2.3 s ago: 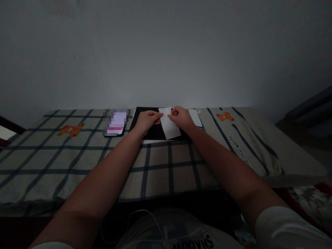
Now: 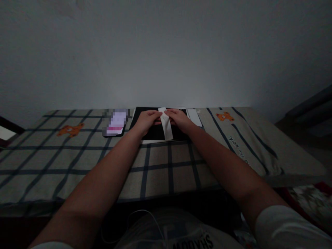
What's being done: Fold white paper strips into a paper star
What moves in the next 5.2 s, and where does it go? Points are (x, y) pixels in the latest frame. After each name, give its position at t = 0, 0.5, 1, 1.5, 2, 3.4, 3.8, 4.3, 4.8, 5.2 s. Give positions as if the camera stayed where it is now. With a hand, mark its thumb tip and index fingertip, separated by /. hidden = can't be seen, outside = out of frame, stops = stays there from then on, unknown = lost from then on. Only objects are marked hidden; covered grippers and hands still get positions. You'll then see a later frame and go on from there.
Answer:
white paper strip: (166, 124) (163, 120) (164, 120) (155, 111) (154, 112) (167, 125) stops
left hand: (162, 113)/(163, 114) (159, 110)/(159, 111) (160, 111)/(160, 112) (148, 106)/(148, 108) (146, 107)/(145, 108) (162, 114)/(164, 115) stops
right hand: (165, 113)/(162, 113) (163, 114)/(161, 118) (164, 115)/(163, 119) (163, 117)/(166, 115) (167, 118)/(169, 119) (165, 112)/(166, 116) stops

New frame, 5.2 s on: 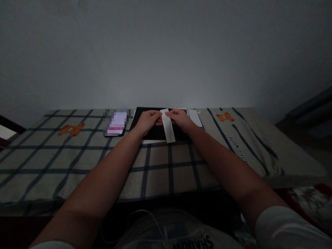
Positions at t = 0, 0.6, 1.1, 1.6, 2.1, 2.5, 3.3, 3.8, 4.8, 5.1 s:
white paper strip: (168, 126) (168, 127) (169, 127) (167, 124) (168, 122) (165, 120) (165, 115) (165, 115) (165, 113) (165, 113)

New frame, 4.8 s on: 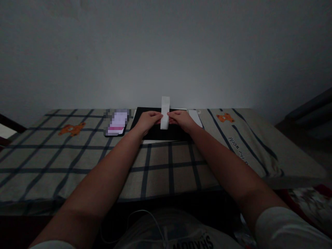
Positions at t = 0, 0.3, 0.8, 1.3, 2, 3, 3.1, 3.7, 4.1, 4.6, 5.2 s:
right hand: (167, 115)/(167, 117) (168, 114)/(168, 116) (167, 114)/(167, 115) (167, 114)/(167, 116) (167, 114)/(167, 116) (165, 117)/(166, 119) (165, 117)/(167, 120) (165, 122)/(164, 122) (166, 125)/(164, 122) (164, 120)/(164, 120) (167, 115)/(166, 115)

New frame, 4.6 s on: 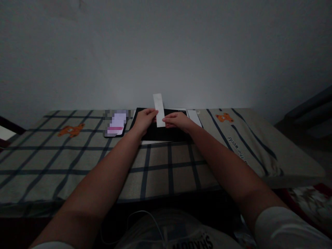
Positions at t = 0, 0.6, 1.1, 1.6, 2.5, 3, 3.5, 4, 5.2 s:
white paper strip: (159, 111) (163, 115) (164, 118) (164, 121) (164, 125) (163, 128) (162, 127) (165, 122) (165, 115)
left hand: (159, 112)/(159, 113) (163, 115)/(162, 116) (164, 116)/(163, 117) (164, 117)/(163, 118) (164, 115)/(163, 116) (164, 114)/(163, 115) (162, 112)/(162, 113) (163, 113)/(163, 113) (163, 115)/(162, 116)
right hand: (163, 121)/(163, 120) (166, 115)/(166, 116) (167, 114)/(166, 116) (167, 115)/(167, 116) (167, 115)/(167, 114) (166, 115)/(168, 114) (168, 112)/(169, 113) (167, 114)/(168, 115) (167, 115)/(167, 114)

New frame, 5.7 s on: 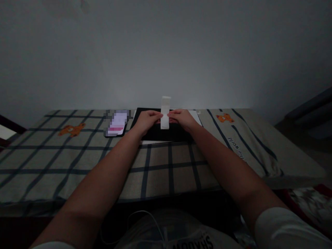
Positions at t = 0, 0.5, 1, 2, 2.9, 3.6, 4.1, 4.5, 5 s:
white paper strip: (165, 113) (165, 109) (164, 107) (162, 105) (163, 106) (158, 104) (165, 112) stops
left hand: (163, 115)/(163, 116) (163, 115)/(162, 116) (163, 115)/(162, 115) (162, 114)/(161, 116) (162, 115)/(161, 116) (159, 110)/(158, 112) (165, 117)/(164, 119) (165, 113)/(166, 114) (167, 114)/(168, 111)
right hand: (168, 116)/(167, 115) (168, 116)/(167, 115) (167, 117)/(167, 116) (166, 117)/(166, 118) (167, 121)/(166, 119) (166, 123)/(165, 121) (168, 113)/(168, 112) stops

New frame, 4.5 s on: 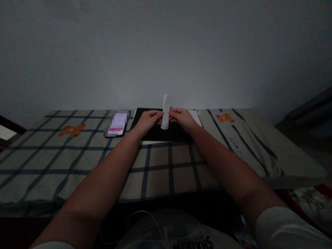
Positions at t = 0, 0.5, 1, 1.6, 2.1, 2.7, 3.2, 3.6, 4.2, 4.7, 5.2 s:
white paper strip: (166, 112) (165, 113) (165, 113) (163, 113) (163, 112) (164, 111) (164, 111) (164, 111) (164, 118) (163, 119) (161, 117)
left hand: (165, 113)/(166, 114) (167, 114)/(168, 111) (167, 118)/(168, 110) (164, 115)/(161, 111) (162, 113)/(158, 114) (159, 110)/(160, 112) (159, 110)/(158, 108) (161, 113)/(160, 108) (163, 113)/(162, 113) (163, 113)/(162, 112) (160, 110)/(159, 110)

